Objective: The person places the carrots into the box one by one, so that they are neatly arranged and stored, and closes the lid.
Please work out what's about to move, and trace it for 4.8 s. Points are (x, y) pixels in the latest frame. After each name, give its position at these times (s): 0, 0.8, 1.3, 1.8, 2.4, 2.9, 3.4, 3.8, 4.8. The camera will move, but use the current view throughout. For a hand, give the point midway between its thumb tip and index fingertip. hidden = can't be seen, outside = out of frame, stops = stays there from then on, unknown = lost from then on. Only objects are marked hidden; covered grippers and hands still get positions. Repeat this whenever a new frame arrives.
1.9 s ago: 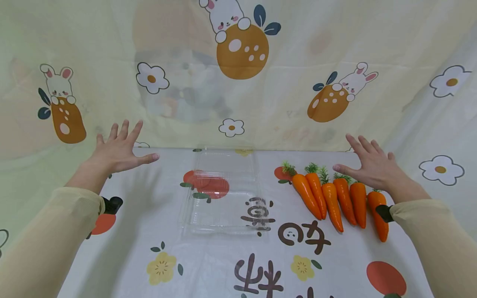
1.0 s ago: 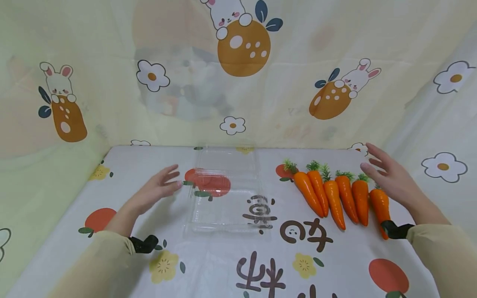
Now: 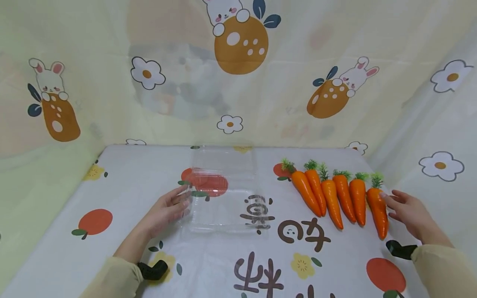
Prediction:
orange toy carrot: (378, 209) (379, 209) (383, 208) (373, 186) (293, 164) (243, 172) (222, 185) (228, 187) (223, 194)

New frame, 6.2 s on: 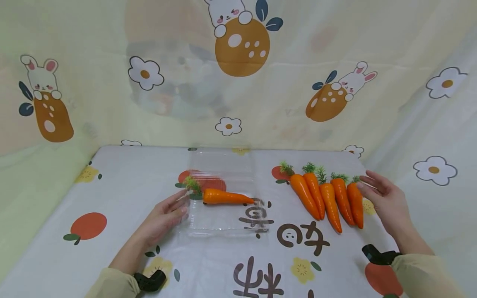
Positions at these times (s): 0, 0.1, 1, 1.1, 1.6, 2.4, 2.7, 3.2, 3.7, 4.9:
orange toy carrot: (356, 203) (356, 203) (358, 203) (357, 203) (363, 204) (352, 184) (321, 179) (257, 189) (225, 200) (224, 216)

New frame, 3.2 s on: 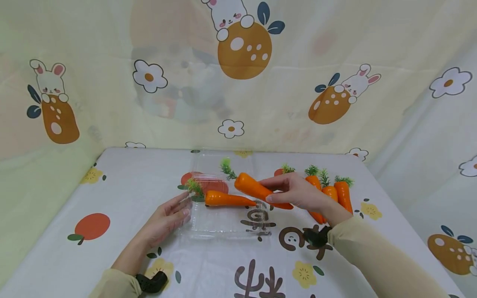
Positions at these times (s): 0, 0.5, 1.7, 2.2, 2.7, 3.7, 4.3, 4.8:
orange toy carrot: (259, 190) (226, 202) (226, 219) stops
orange toy carrot: (344, 197) (344, 197) (344, 197) (344, 197) (344, 197) (345, 201) (346, 201) (357, 193)
right hand: (269, 190) (240, 201) (245, 201) (304, 173) (359, 176) (352, 193) (352, 195) (362, 187)

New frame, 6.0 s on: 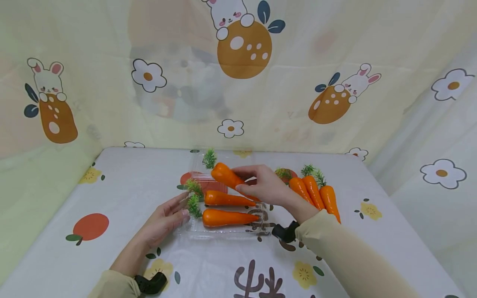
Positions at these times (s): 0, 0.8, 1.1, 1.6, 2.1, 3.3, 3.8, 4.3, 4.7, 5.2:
orange toy carrot: (233, 180) (224, 202) (223, 205) (224, 208) stops
orange toy carrot: (330, 203) (330, 203) (330, 203) (330, 203) (330, 203) (330, 203) (334, 208) (332, 207) (335, 206) (340, 193)
right hand: (242, 177) (233, 201) (234, 203) (239, 204) (250, 191) (343, 187) (338, 200) (338, 206) (342, 205) (345, 194)

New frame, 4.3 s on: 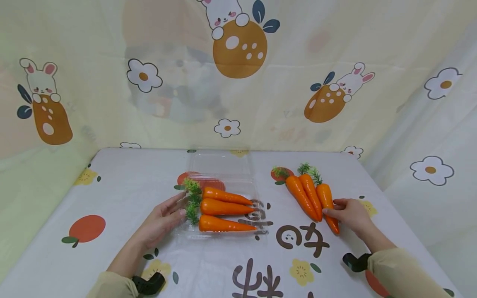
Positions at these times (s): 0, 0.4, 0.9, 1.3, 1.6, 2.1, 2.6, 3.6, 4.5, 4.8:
orange toy carrot: (327, 205) (330, 204) (334, 191) (317, 189) (293, 185) (247, 188) (227, 203) (224, 211) stops
right hand: (333, 204) (337, 203) (340, 192) (325, 190) (304, 188) (262, 189) (246, 198) (245, 210) (248, 207) (258, 200)

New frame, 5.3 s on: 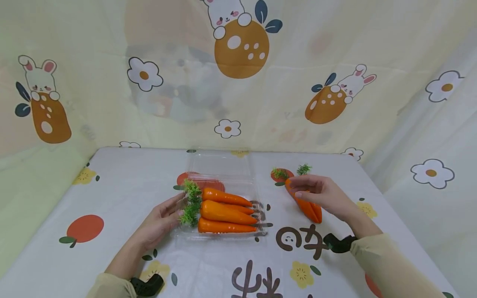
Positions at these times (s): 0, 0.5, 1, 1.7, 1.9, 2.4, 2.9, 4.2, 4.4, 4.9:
orange toy carrot: (317, 211) (317, 211) (317, 211) (311, 195) (310, 195) (314, 193) (310, 180) (222, 193) stops
right hand: (298, 187) (332, 173) (328, 177) (316, 191) (317, 192) (321, 191) (315, 177) (238, 190) (235, 191) (234, 194)

